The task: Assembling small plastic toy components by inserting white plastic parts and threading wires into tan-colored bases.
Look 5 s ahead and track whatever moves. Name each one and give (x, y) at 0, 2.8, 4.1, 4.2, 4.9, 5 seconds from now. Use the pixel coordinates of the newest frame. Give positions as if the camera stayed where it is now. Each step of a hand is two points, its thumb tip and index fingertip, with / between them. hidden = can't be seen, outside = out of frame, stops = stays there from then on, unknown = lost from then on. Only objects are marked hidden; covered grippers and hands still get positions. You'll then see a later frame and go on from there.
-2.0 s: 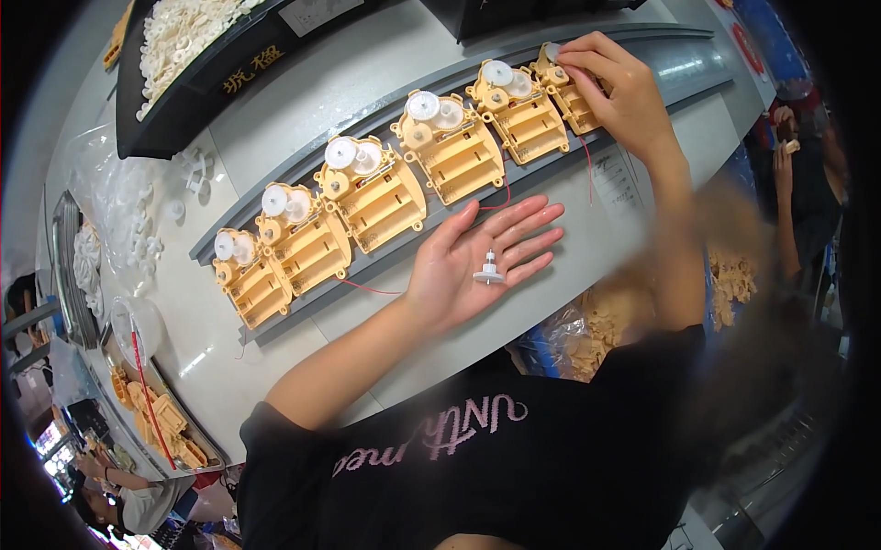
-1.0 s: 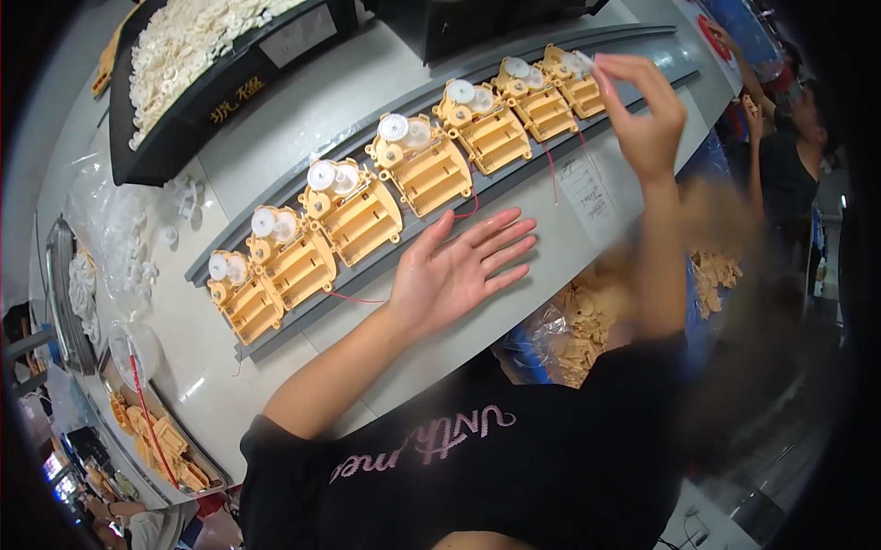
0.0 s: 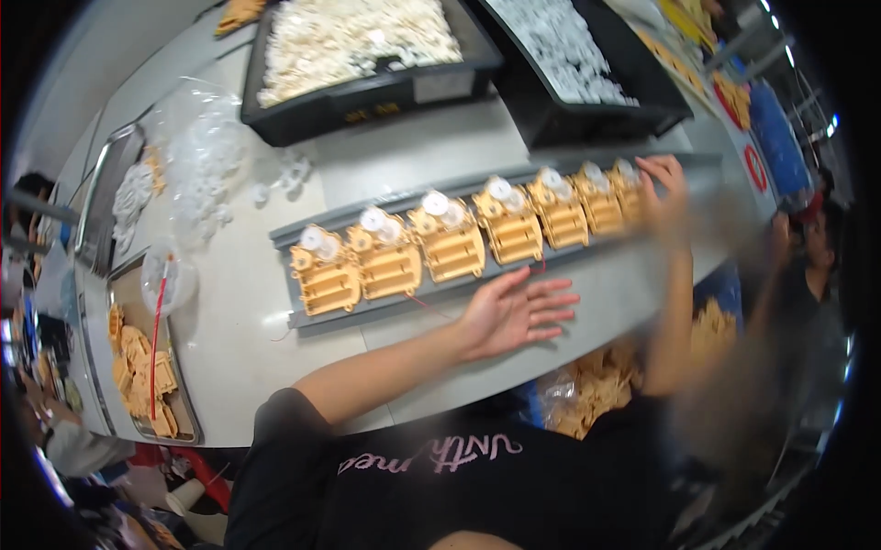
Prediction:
left hand: (529, 267)/(572, 284) (258, 285)/(288, 279) (277, 295)/(311, 272) stops
right hand: (647, 175)/(642, 161) (293, 327)/(265, 320) (335, 237)/(317, 228) (334, 239)/(316, 231) (331, 247)/(315, 237) (323, 255)/(303, 243)

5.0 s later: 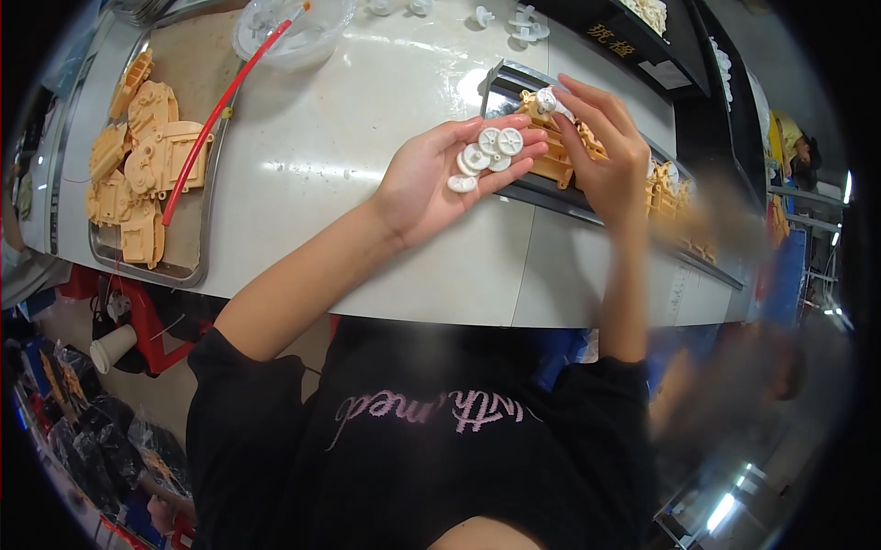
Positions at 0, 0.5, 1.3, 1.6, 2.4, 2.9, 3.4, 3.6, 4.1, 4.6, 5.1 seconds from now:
handful of white gears: (482, 157) (492, 175) (494, 180) (494, 182) (496, 204) (493, 201) (492, 201) (493, 199) (492, 200) (491, 200) (493, 212)
flat white gear: hidden (541, 147) (604, 122) stops
flat white gear: hidden hidden hidden hidden (554, 173) (643, 149) stops
left hand: (475, 119)/(528, 123) (493, 135)/(536, 145) (500, 139)/(541, 151) (500, 138)/(542, 153) (503, 151)/(549, 177) (497, 147)/(544, 172) (495, 148)/(542, 173) (497, 146)/(545, 170) (497, 143)/(542, 173) (497, 144)/(542, 173) (500, 149)/(549, 184)
right hand: (562, 122)/(560, 98) (559, 170)/(552, 148) (611, 138)/(615, 130) (608, 143)/(610, 132) (582, 182)/(578, 166) (650, 164)/(653, 154) (653, 163)/(657, 152) (651, 165)/(654, 155) (650, 167)/(654, 157) (646, 168)/(649, 158) (544, 233)/(548, 207)

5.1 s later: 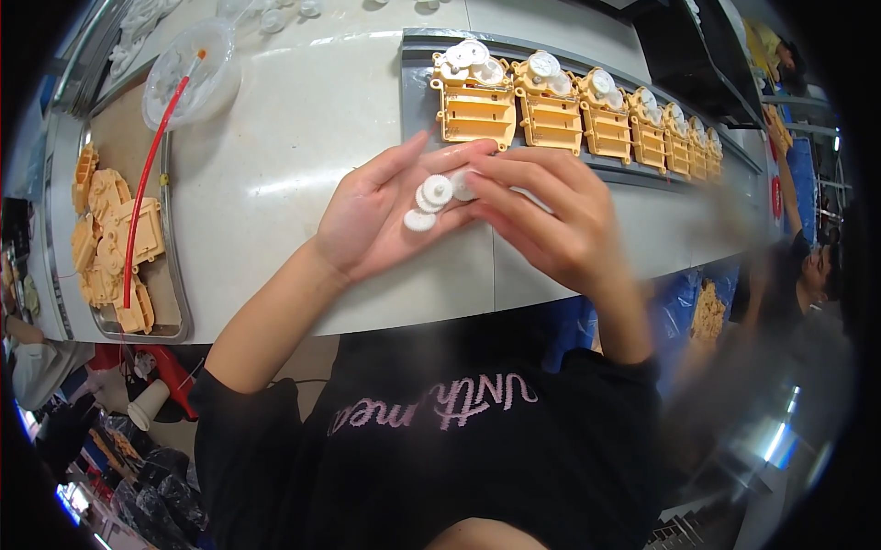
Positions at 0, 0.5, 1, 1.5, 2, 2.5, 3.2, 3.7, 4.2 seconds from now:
handful of white gears: (434, 198) (443, 202) (432, 196) (436, 193) (440, 191) (435, 201) (434, 216) (435, 218) (429, 213)
flat white gear: (465, 183) (483, 181) (643, 98) (641, 96) (648, 100) stops
flat white gear: hidden hidden (464, 183) (467, 180) (471, 176) (477, 189) (503, 190) (687, 120) (677, 115)
right hand: (500, 205)/(488, 177) (497, 191)/(486, 157) (656, 112)/(658, 100) (652, 109)/(654, 102) (664, 118)/(664, 105) (491, 199)/(492, 175) (514, 216)/(517, 192) (689, 131)/(693, 121) (682, 126)/(684, 117)

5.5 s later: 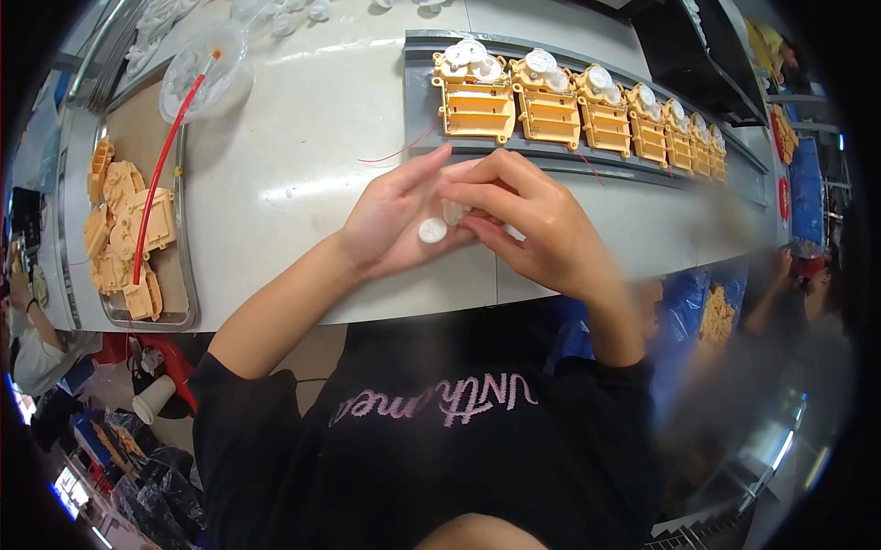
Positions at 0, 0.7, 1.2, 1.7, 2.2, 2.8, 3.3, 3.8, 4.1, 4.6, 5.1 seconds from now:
handful of white gears: (436, 225) hidden hidden (425, 210) (434, 223) hidden hidden hidden hidden hidden hidden
flat white gear: (454, 210) (709, 127) stops
flat white gear: hidden hidden hidden (436, 199) (454, 196) (732, 144) (727, 136) stops
right hand: (476, 222)/(457, 197) (715, 140)/(717, 135) (706, 132)/(708, 126) (708, 138)/(706, 127) (469, 220)/(459, 194) (727, 148)/(730, 144) stops

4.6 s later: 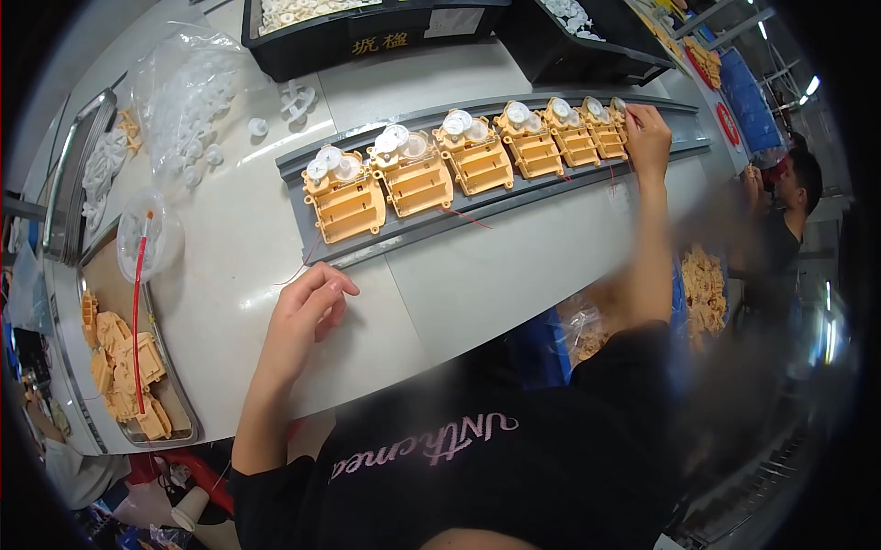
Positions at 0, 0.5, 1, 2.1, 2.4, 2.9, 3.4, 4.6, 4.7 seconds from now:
clear plastic grease bowl: (150, 236) (150, 236) (150, 236) (150, 236) (216, 241) (233, 254) (259, 249) (260, 229) (263, 228)
red-handled brush: (136, 311) (136, 311) (136, 311) (158, 253) (226, 231) (272, 253) (467, 230) (519, 239) (517, 239)
left hand: (337, 277)/(351, 295) (345, 237)/(352, 254) outside (163, 284)/(177, 271) (180, 266)/(194, 263) (209, 281)/(216, 290) (235, 308)/(242, 306) (234, 297)/(233, 295) (235, 299)/(235, 296)
right hand: (631, 113)/(630, 105) (635, 111)/(633, 103) (646, 152)/(639, 139) (134, 275)/(166, 258) (178, 235)/(218, 256) (246, 241)/(263, 243) (539, 247)/(486, 226) (553, 227)/(512, 215) (547, 229)/(510, 217)

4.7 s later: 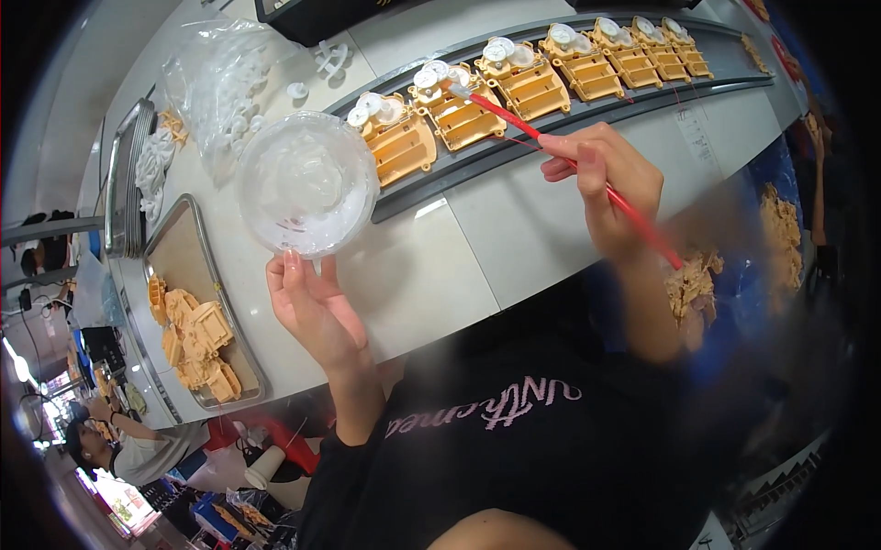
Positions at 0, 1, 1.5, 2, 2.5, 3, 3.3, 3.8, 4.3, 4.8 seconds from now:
clear plastic grease bowl: (308, 184) (355, 162) (326, 168) (320, 175) (320, 176) (319, 177) (323, 176) (401, 163) (413, 159) (322, 177)
red-handled brush: (575, 164) (609, 159) (615, 155) (672, 150) (667, 143) (714, 124) (716, 117) (557, 233) (566, 248) (715, 136)
left hand: (288, 256)/(289, 254) (332, 244)/(327, 238) (314, 245)/(312, 236) (317, 243)/(315, 237) (319, 244)/(320, 236) (325, 242)/(325, 230) (324, 244)/(323, 235) (378, 245)/(368, 245) (392, 240)/(381, 238) (329, 239)/(331, 226)
right hand: (607, 151)/(567, 142) (691, 179)/(616, 163) (659, 151)/(611, 136) (690, 152)/(669, 133) (667, 150)/(663, 134) (740, 116)/(709, 107) (738, 108)/(712, 103) (584, 283)/(588, 263) (577, 268)/(572, 250) (761, 167)/(725, 145)

